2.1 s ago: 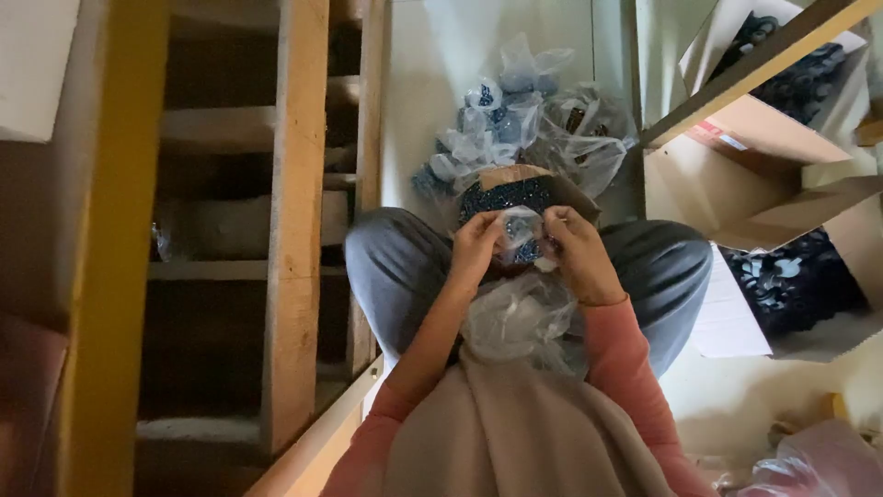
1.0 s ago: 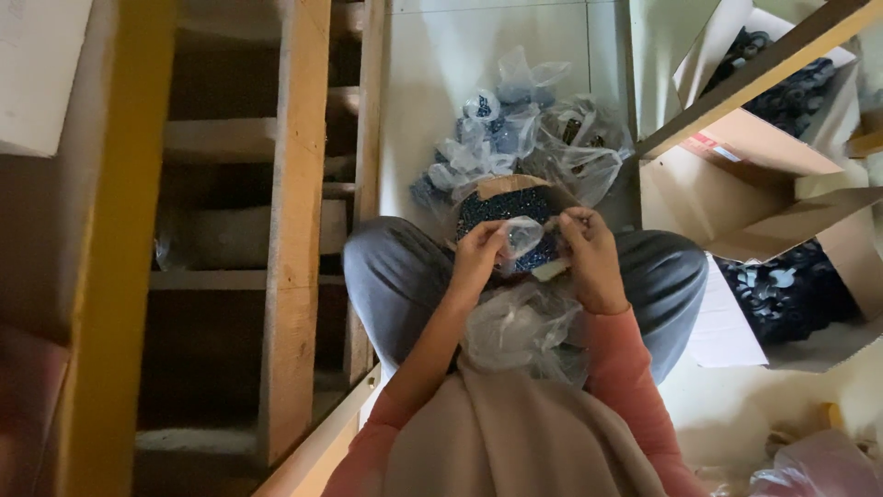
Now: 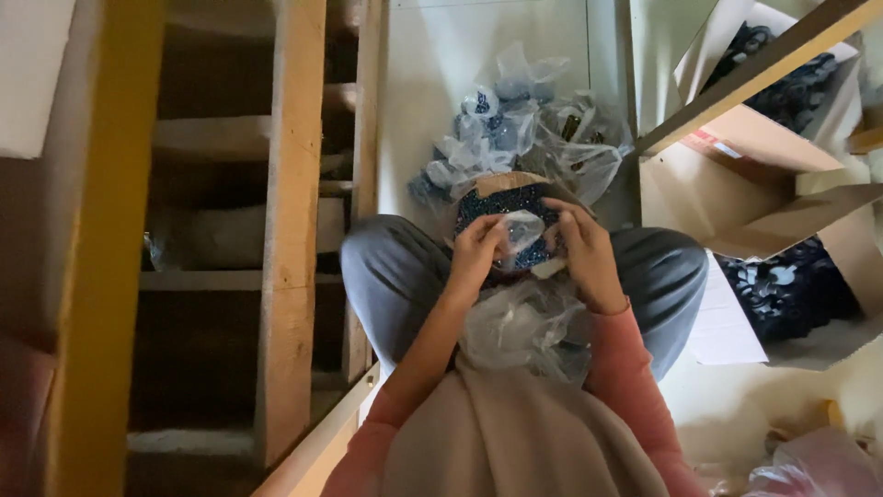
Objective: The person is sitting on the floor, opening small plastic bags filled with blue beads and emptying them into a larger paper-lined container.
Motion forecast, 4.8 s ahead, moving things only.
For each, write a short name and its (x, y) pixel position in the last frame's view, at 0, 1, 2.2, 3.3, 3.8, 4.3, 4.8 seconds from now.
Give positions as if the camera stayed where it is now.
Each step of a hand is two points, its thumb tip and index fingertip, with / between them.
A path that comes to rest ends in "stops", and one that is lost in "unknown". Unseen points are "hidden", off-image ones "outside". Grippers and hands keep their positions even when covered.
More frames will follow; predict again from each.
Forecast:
right hand: (567, 212)/(545, 199) (561, 222)/(542, 213) (527, 229)/(515, 221) (525, 223)/(528, 228) (558, 217)/(546, 202) (529, 225)/(522, 213) (545, 221)/(535, 212)

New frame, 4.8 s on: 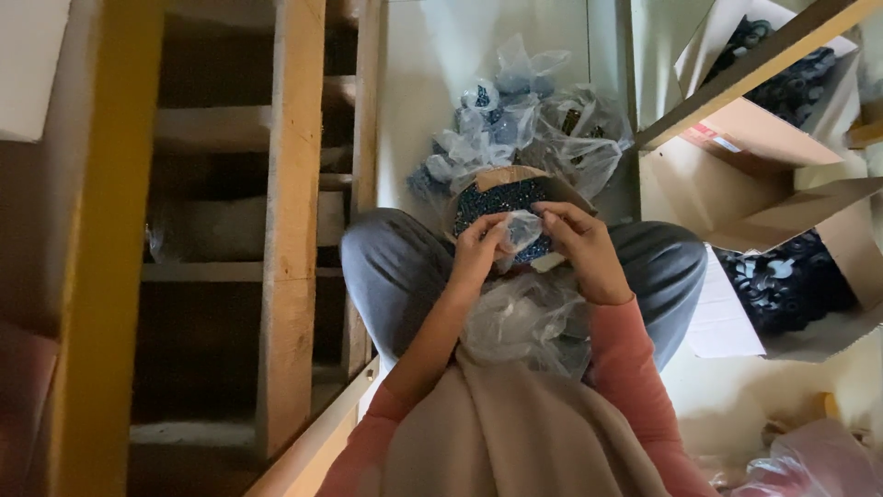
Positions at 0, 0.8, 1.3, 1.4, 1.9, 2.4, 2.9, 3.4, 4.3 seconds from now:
right hand: (546, 214)/(535, 206) (561, 211)/(542, 217) (559, 217)/(552, 189) (557, 217)/(553, 192) (542, 213)/(543, 193) (544, 212)/(543, 196) (541, 215)/(537, 201) (529, 220)/(527, 208) (521, 228)/(521, 228)

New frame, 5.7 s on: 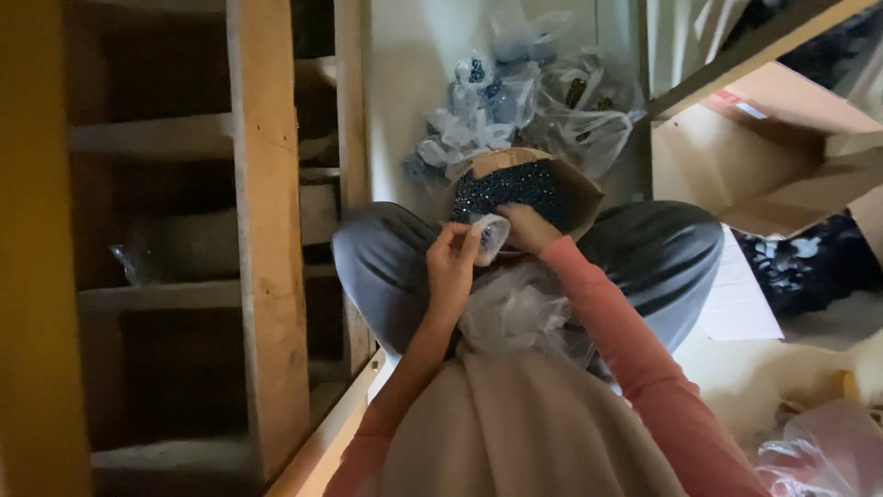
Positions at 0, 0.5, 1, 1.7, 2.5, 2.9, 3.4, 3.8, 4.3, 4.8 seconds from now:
small clear plastic bag with blue beads: (490, 239) (500, 236) (505, 233) (502, 232) (512, 242) stops
left hand: (475, 228)/(477, 237) (482, 214)/(488, 231) (487, 212)/(494, 229) (487, 213)/(490, 230) (497, 223)/(499, 234) stops
right hand: (492, 233)/(490, 220) (546, 203)/(533, 204) (556, 189)/(553, 202) (551, 206)/(535, 204) (558, 206)/(546, 210) (540, 221)/(532, 211) (553, 224)/(543, 197) (555, 215)/(538, 206) (554, 221)/(541, 194) (568, 214)/(549, 213)

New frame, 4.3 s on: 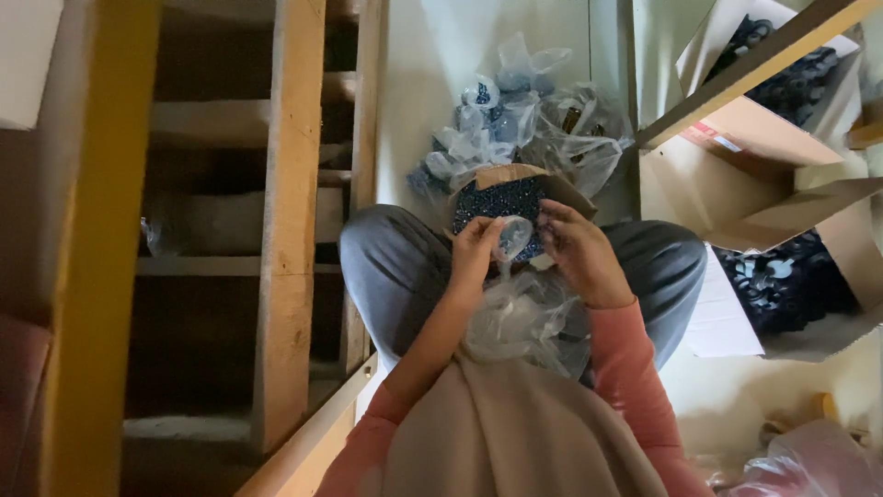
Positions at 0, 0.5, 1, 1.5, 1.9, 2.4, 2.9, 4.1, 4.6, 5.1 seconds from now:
small clear plastic bag with blue beads: (513, 239) (515, 238) (513, 239) (516, 239) (514, 238) (513, 242) (514, 239) (535, 232) (542, 268) (547, 249)
left hand: (500, 219)/(502, 232) (501, 220)/(506, 230) (500, 219)/(504, 231) (501, 217)/(506, 230) (496, 219)/(502, 230) (500, 219)/(505, 231) (497, 218)/(502, 229) (535, 189)/(534, 182) (547, 211)/(564, 189) (562, 213)/(575, 199)
right hand: (554, 216)/(542, 194) (566, 213)/(549, 213) (562, 210)/(547, 219) (551, 217)/(537, 212) (551, 221)/(529, 208) (541, 225)/(517, 219) (565, 217)/(554, 195) (565, 233)/(532, 209) (597, 263)/(572, 215) (620, 192)/(621, 147)

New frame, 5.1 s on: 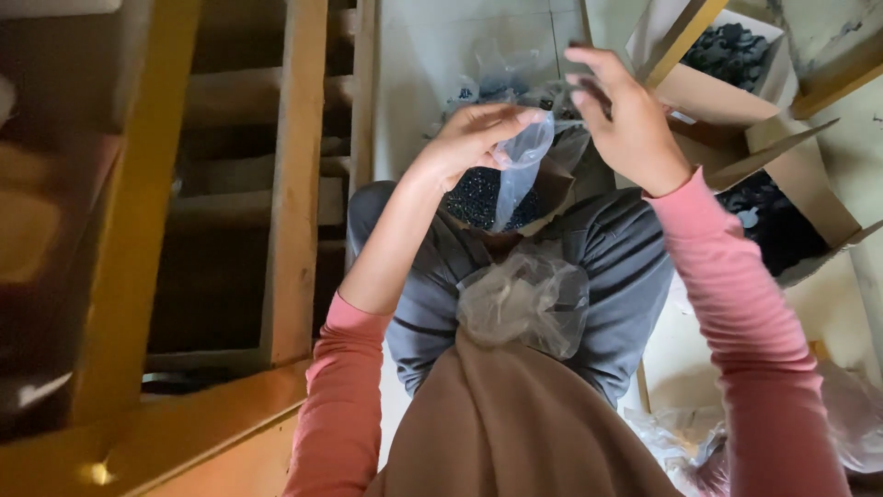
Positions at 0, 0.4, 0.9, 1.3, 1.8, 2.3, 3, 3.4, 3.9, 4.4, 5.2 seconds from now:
small clear plastic bag with blue beads: (523, 159) (490, 141) (482, 176) (476, 185) (472, 192) (489, 200) (486, 199) (482, 193) (480, 196) (484, 203) (484, 203)
left hand: (530, 117)/(542, 114) (487, 123)/(483, 124) (471, 163)/(470, 166) (466, 172)/(466, 177) (463, 181)/(462, 184) (476, 185)/(478, 188) (480, 183)/(482, 188) (472, 186)/(474, 191) stops
right hand: (577, 98)/(570, 54) (499, 202)/(495, 186) (490, 228)/(491, 205) (491, 227)/(487, 201) (500, 198)/(493, 193) (523, 176)/(513, 175) (519, 162)/(503, 175) (493, 168)/(484, 162) (494, 165)/(483, 160) (503, 169)/(499, 177) (512, 167)/(501, 179)

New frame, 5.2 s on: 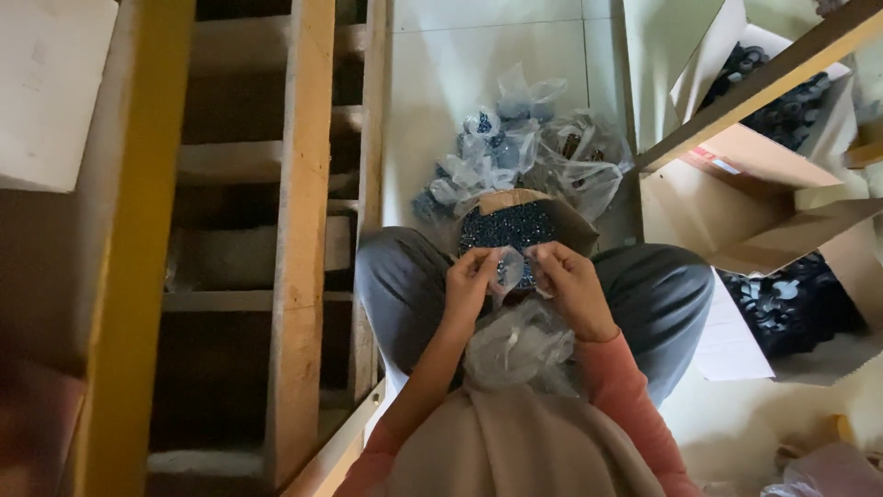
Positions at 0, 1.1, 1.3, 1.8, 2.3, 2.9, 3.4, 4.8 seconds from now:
right hand: (542, 249)/(528, 258) (550, 245)/(535, 231) (551, 255)/(544, 243) (538, 254)/(532, 248) (560, 249)/(543, 237) (529, 263)/(522, 245) (573, 246)/(574, 224) (536, 253)/(524, 218)

